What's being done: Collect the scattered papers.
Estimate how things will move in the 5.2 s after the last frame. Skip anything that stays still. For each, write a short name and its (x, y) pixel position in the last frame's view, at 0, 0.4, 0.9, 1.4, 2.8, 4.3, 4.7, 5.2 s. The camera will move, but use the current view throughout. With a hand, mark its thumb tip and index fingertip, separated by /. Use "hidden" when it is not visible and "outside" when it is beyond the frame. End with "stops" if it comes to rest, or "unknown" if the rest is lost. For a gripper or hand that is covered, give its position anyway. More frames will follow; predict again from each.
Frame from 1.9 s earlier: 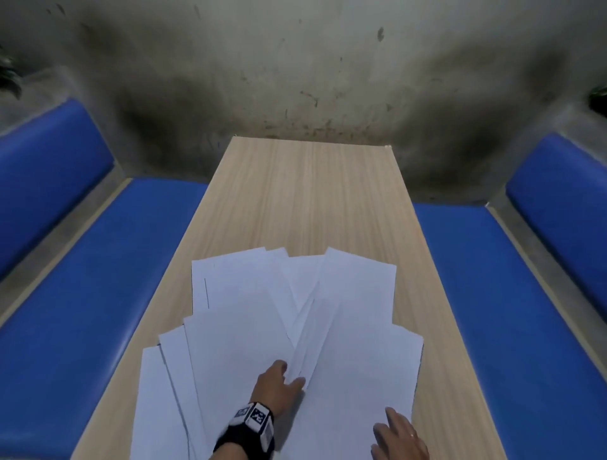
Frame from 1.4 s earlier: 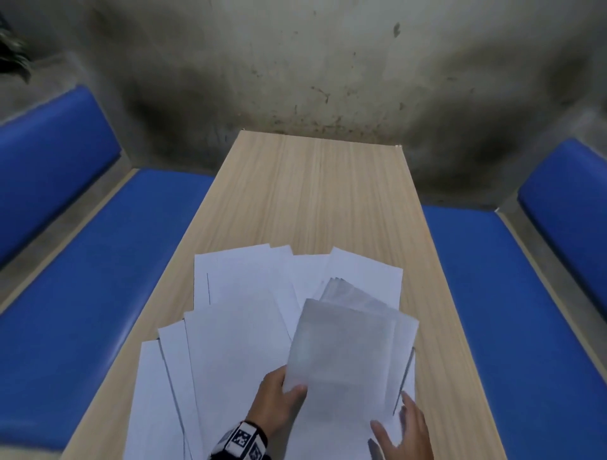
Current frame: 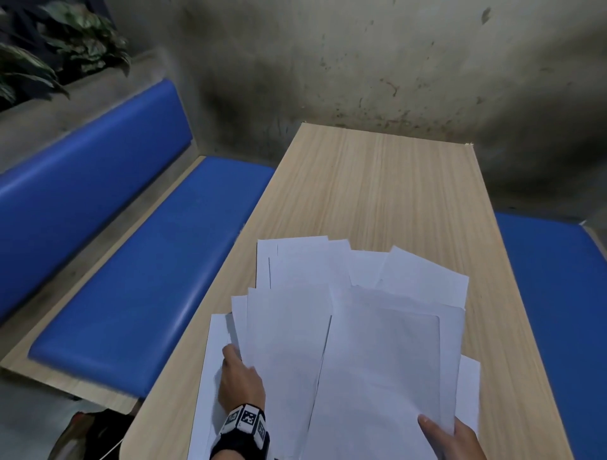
stack of white papers: (381, 379) (383, 381) (381, 386) (379, 386) (369, 396) (366, 384) stops
bunch of white sheets: (283, 360) (273, 366) (273, 361) (272, 332) (248, 315) hidden hidden hidden
bunch of white sheets: hidden hidden hidden hidden (310, 317) (295, 313) (280, 322) (248, 344)
left hand: (250, 371)/(241, 354) (233, 376)/(232, 375) (237, 362)/(233, 369) (222, 342)/(225, 351) (213, 310)/(215, 310) (277, 341)/(274, 352) (254, 355)/(253, 363) (194, 382)/(203, 372)
right hand: (420, 417)/(419, 411) (419, 416)/(419, 409) (416, 421)/(416, 413) (417, 425)/(415, 415) (403, 425)/(403, 419) (402, 419)/(405, 414) stops

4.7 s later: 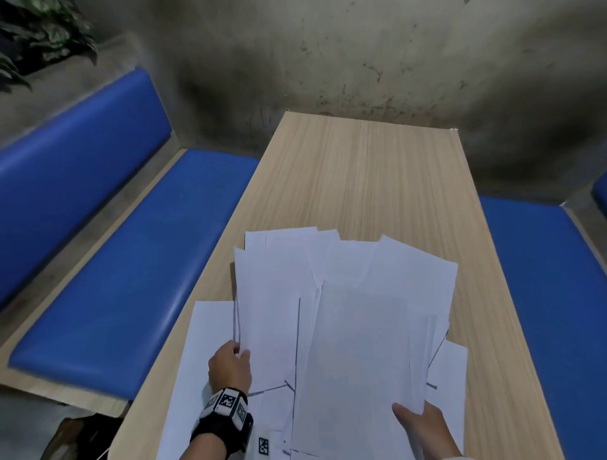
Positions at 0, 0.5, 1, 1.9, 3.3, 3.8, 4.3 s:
stack of white papers: (360, 372) (359, 373) (361, 378) (366, 378) (374, 370) stops
bunch of white sheets: (268, 318) (236, 341) (230, 342) (260, 271) hidden hidden hidden
bunch of white sheets: (285, 240) (285, 240) (285, 240) hidden (285, 291) (282, 303) (288, 300)
left hand: (243, 353)/(243, 361) (182, 383)/(191, 372) (197, 354)/(189, 361) (210, 271)/(207, 263) (286, 325)/(274, 326) (247, 307)/(249, 320) (265, 308)/(261, 303)

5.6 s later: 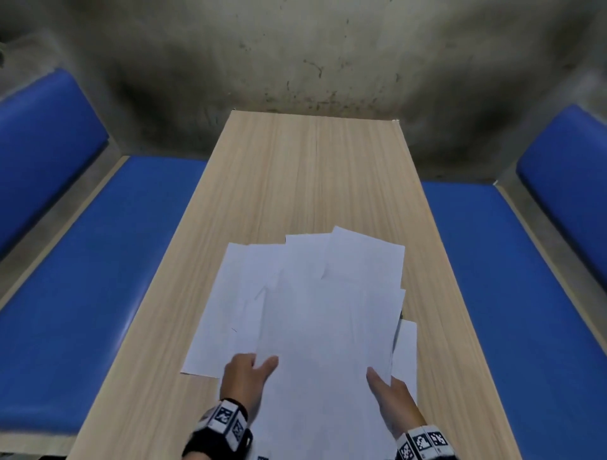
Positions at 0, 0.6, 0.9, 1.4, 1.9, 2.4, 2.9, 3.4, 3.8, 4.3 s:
stack of white papers: (324, 365) (357, 371) (355, 371) (352, 371) (355, 371) (355, 369) (343, 360) (340, 361) (369, 355) (333, 367)
bunch of white sheets: hidden (282, 327) (281, 324) (274, 316) (250, 349) (232, 340) (224, 325) (192, 252) (271, 308) hidden
left hand: (278, 356)/(259, 378) (257, 349)/(238, 342) (269, 340)/(262, 349) (251, 330)/(248, 342) (231, 357)/(226, 362) (193, 364)/(195, 367) (182, 324)/(183, 336) (142, 261)/(142, 257) (228, 308)/(226, 292) (281, 387)/(281, 371)
right hand: (363, 370)/(361, 374) (395, 401)/(396, 386) (391, 402)/(392, 389) (390, 401)/(391, 388) (391, 400)/(391, 389) (390, 400)/(390, 389) (384, 387)/(378, 375) (382, 389)/(377, 377) (378, 395)/(374, 384) (374, 388)/(373, 377)

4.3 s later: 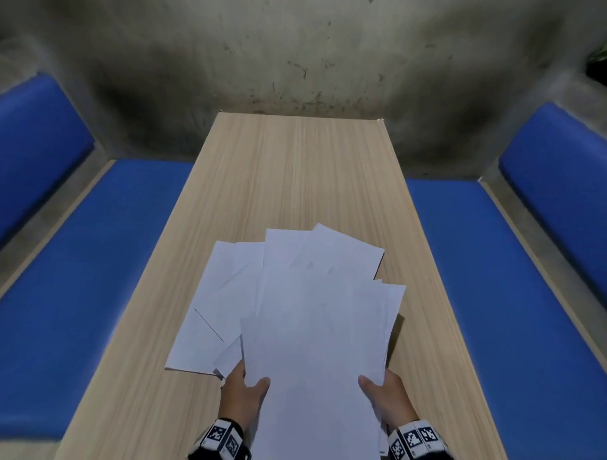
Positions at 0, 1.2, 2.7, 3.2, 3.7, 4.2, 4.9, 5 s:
stack of white papers: (318, 360) (346, 362) (342, 352) (337, 349) (337, 349) (333, 351) stops
bunch of white sheets: (318, 251) (318, 251) (288, 280) (262, 296) (274, 288) (260, 293) (232, 292) (228, 272)
left hand: (266, 381)/(267, 366) (191, 238)/(192, 240) (259, 338)/(255, 343) (242, 343)/(238, 342) (252, 322)/(246, 323) (228, 302)/(223, 318) (186, 280)/(180, 300) (177, 265)/(167, 293)
right hand: (358, 379)/(357, 369) (366, 357)/(364, 362) (382, 371)/(380, 362) (377, 367)/(375, 356) (377, 368)/(376, 359) (374, 367)/(372, 356) (375, 371)/(372, 360) (374, 371)/(372, 361)

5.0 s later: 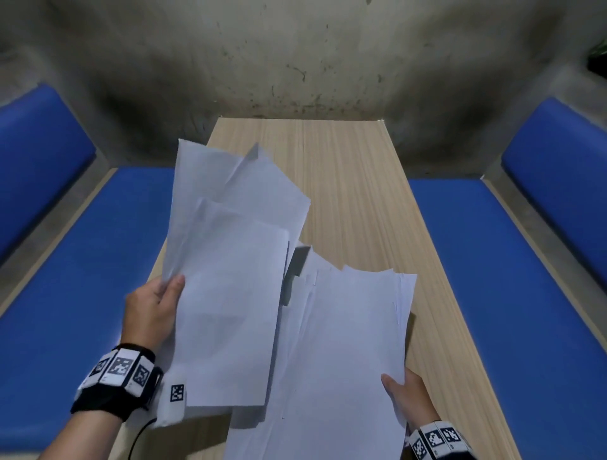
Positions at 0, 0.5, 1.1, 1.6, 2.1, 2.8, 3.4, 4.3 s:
stack of white papers: (341, 360) (348, 359) (356, 360) (370, 357) (343, 358) (330, 357) (337, 357) (359, 353)
bunch of white sheets: (232, 280) (241, 263) (243, 212) (287, 302) (300, 339) hidden hidden hidden
bunch of white sheets: hidden hidden hidden hidden hidden (255, 293) (255, 293) (262, 309)
left hand: (181, 274)/(172, 303) (189, 267)/(188, 292) (184, 223)/(182, 250) (240, 291)/(242, 296) (274, 363)/(267, 354) (256, 340)/(256, 356) (282, 342)/(285, 347) (247, 377)/(244, 383)
right hand: (384, 377)/(381, 366) (384, 377)/(380, 366) (385, 378)/(381, 367) (383, 379)/(378, 369) (363, 389)/(364, 377) (382, 380)/(378, 377) (374, 346)/(361, 361) (393, 374)/(394, 368)

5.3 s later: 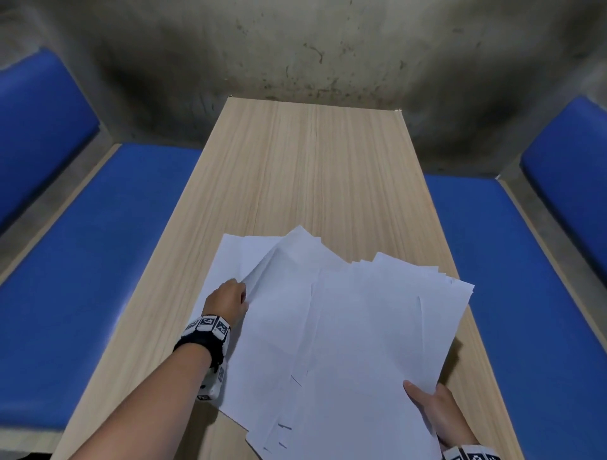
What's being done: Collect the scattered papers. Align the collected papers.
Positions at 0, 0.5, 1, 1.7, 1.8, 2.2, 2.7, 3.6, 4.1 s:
stack of white papers: (368, 356) (368, 351) (360, 357) (362, 357) (362, 357) (355, 360) (354, 360) (347, 361) (344, 343)
bunch of white sheets: (270, 322) (272, 306) (275, 306) (280, 304) (278, 303) (267, 304) (243, 239) hidden hidden
single white sheet: (223, 270) (223, 270) (223, 270) (223, 270) (223, 270) hidden hidden (246, 312) (245, 327)
left hand: (244, 303)/(239, 302) (236, 326)/(234, 340) (263, 329)/(236, 317) (250, 327)/(241, 316) (250, 327)/(233, 306) (224, 301)/(214, 318) (187, 243)/(185, 259) (237, 326)/(223, 315) (233, 349)/(205, 315)
right hand: (404, 381)/(406, 372) (403, 378)/(404, 368) (395, 382)/(395, 371) (394, 386)/(396, 379) (393, 387)/(395, 380) (395, 385)/(395, 376) (391, 381)/(389, 373) (387, 389)/(387, 376) (385, 360)/(379, 352)

